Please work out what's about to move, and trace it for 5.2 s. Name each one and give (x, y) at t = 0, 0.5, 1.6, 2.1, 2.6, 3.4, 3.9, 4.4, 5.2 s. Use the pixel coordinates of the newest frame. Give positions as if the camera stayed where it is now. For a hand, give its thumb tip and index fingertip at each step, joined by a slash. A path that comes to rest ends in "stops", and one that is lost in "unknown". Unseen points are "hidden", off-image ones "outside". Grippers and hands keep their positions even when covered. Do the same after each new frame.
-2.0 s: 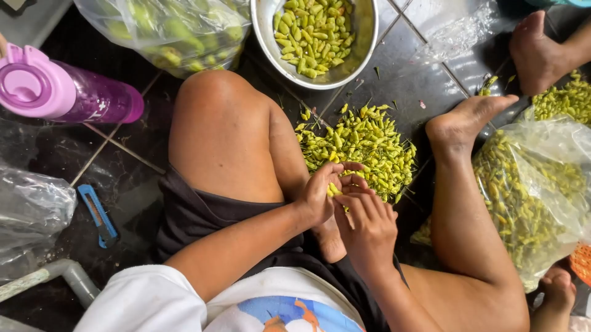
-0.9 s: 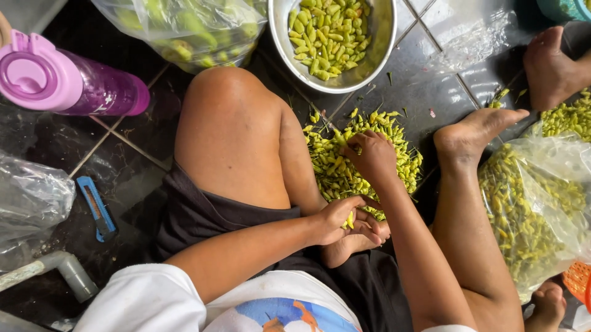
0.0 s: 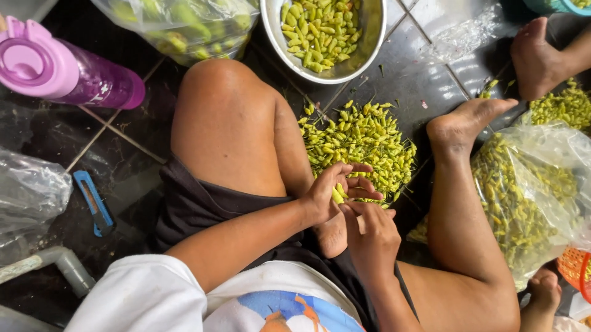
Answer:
small bunch of yellow-green chilies: (338, 194) (336, 200) hidden (360, 25) hidden hidden hidden hidden hidden
left hand: (353, 170)/(369, 171) (353, 176)/(365, 177) (346, 169)/(365, 159) (352, 179)/(373, 176) (358, 182)/(374, 193) (348, 174)/(363, 180) (344, 164)/(356, 165) (346, 163)/(366, 157) (349, 176)/(366, 175)
right hand: (347, 205)/(347, 207) (332, 213)/(335, 212) (333, 205)/(337, 188) (400, 93)/(421, 53) (374, 113)/(368, 105) (527, 95)/(491, 98) (519, 95)/(483, 97) (402, 190)/(407, 183) (383, 125)/(386, 110)

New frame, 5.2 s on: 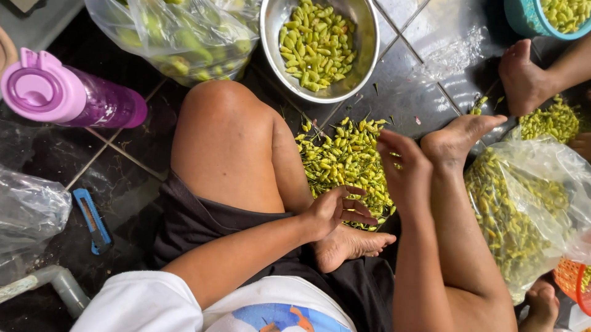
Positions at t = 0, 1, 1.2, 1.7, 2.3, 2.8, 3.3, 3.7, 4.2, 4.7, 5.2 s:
small yellow-green chili: hidden (380, 184) (375, 186) (366, 189) (372, 194) (366, 196) (364, 196) (366, 194) (369, 198) (367, 202) (355, 213)
left hand: (348, 194)/(364, 193) (348, 185)/(362, 197) (346, 185)/(362, 195) (361, 192)/(362, 199) (372, 205)/(373, 205) (371, 202)/(369, 201) (370, 202)/(370, 202) (369, 203)/(366, 205) (369, 210)/(369, 200) (374, 214)/(373, 204) (372, 198)/(375, 190)
right hand: (381, 146)/(383, 132) (512, 120)/(484, 120) (515, 120)/(483, 121) (510, 120)/(482, 118) (512, 121)/(485, 120) (511, 120)/(483, 119) (513, 119)/(483, 120) (511, 121)/(481, 119) (530, 134)/(504, 120) (528, 131)/(509, 120) (514, 128)/(502, 116)

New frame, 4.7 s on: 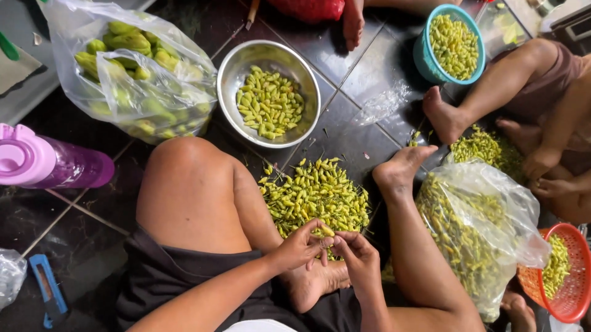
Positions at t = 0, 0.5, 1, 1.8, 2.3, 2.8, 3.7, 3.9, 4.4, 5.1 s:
small yellow-green chili: (328, 231) (319, 243) (296, 228) (299, 228) (302, 230) (301, 229) hidden hidden hidden hidden
left hand: (333, 240)/(332, 232) (327, 224)/(330, 218) (304, 197)/(322, 200) (308, 201)/(320, 201) (311, 202)/(324, 198) (307, 199)/(320, 190) (305, 202)/(316, 193) (303, 204)/(310, 202) (311, 198)/(319, 200) (298, 196)/(308, 186)
right hand: (443, 153)/(433, 146) (433, 152)/(427, 144) (428, 149)/(428, 142) (421, 147)/(426, 140) (418, 146)/(426, 141) (415, 146)/(425, 141) (457, 146)/(432, 145) (450, 144)/(437, 134) (426, 133)/(407, 127) (414, 141)/(401, 131)

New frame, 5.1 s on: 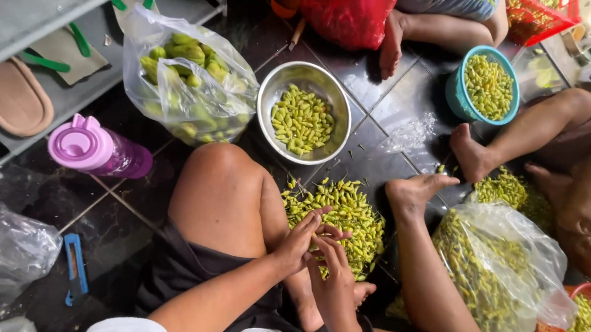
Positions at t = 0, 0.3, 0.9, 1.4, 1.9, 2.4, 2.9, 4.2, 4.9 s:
small yellow-green chili: hidden hidden hidden hidden (340, 245) (311, 240) (314, 250) stops
left hand: (319, 212)/(330, 203) (320, 217)/(329, 206) (319, 221)/(322, 208) (319, 225)/(324, 211) (318, 225)/(331, 220) (319, 219)/(331, 213) (324, 219)/(338, 214) (318, 213)/(331, 202) (320, 213)/(341, 206)
right hand: (442, 173)/(429, 161) (450, 183)/(441, 173) (414, 169)/(354, 152) (416, 177)/(408, 168) (347, 246)/(348, 241) (312, 250)/(314, 245) (310, 264)/(308, 259) (321, 268)/(326, 263) (319, 275)/(321, 256)

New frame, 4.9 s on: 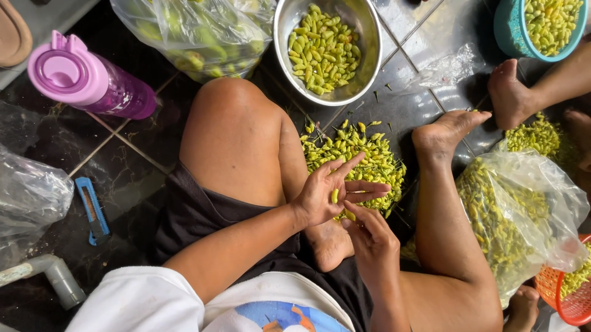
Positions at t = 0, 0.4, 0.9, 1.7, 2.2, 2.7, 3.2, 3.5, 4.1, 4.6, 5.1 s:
small yellow-green chili: (334, 196) (335, 197) (329, 196) (367, 137) hidden hidden hidden hidden hidden hidden hidden
slender green chili: hidden hidden hidden hidden hidden (367, 205) (327, 195) (327, 203) (327, 212) (328, 208) (335, 203)
left hand: (345, 160)/(366, 152) (343, 160)/(364, 151) (340, 157)/(360, 151) (338, 172)/(347, 166) (337, 180)/(358, 183) (338, 178)/(359, 184) (343, 177)/(363, 173) (344, 177)/(365, 172) (346, 181)/(369, 185) (353, 182)/(376, 181) (343, 174)/(365, 168)
right hand: (343, 223)/(346, 204) (339, 207)/(342, 209) (333, 222)/(331, 215) (374, 150)/(373, 138) (349, 148)/(352, 137) (375, 206)/(375, 203) (330, 205)/(328, 203) (331, 210)/(330, 207) (326, 221)/(323, 221) (340, 222)/(335, 209) (336, 213)/(340, 204)

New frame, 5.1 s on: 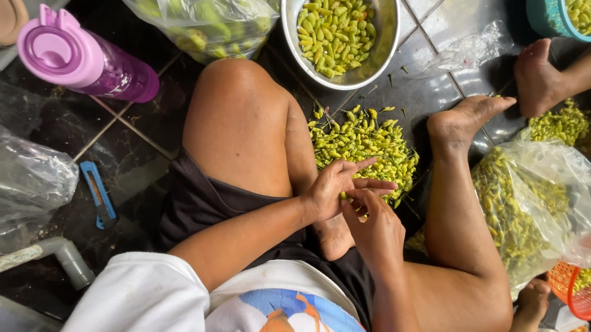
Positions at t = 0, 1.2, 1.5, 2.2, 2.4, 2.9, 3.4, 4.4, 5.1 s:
small yellow chili: hidden hidden hidden (338, 194) (342, 202) (345, 196) (339, 202) (342, 203) (391, 122)
left hand: (354, 164)/(377, 158) (345, 169)/(364, 176) (348, 172)/(364, 177) (353, 173)/(368, 175) (363, 173)/(381, 175) (368, 172)/(384, 174) (361, 170)/(382, 171) (370, 171)/(392, 168) (364, 165)/(377, 158)
right hand: (344, 205)/(349, 196) (515, 106)/(499, 98) (524, 104)/(503, 99) (518, 105)/(503, 99) (519, 106)/(504, 97) (519, 105)/(502, 99) (514, 106)/(502, 100) (516, 106)/(502, 97) (488, 115)/(489, 101)

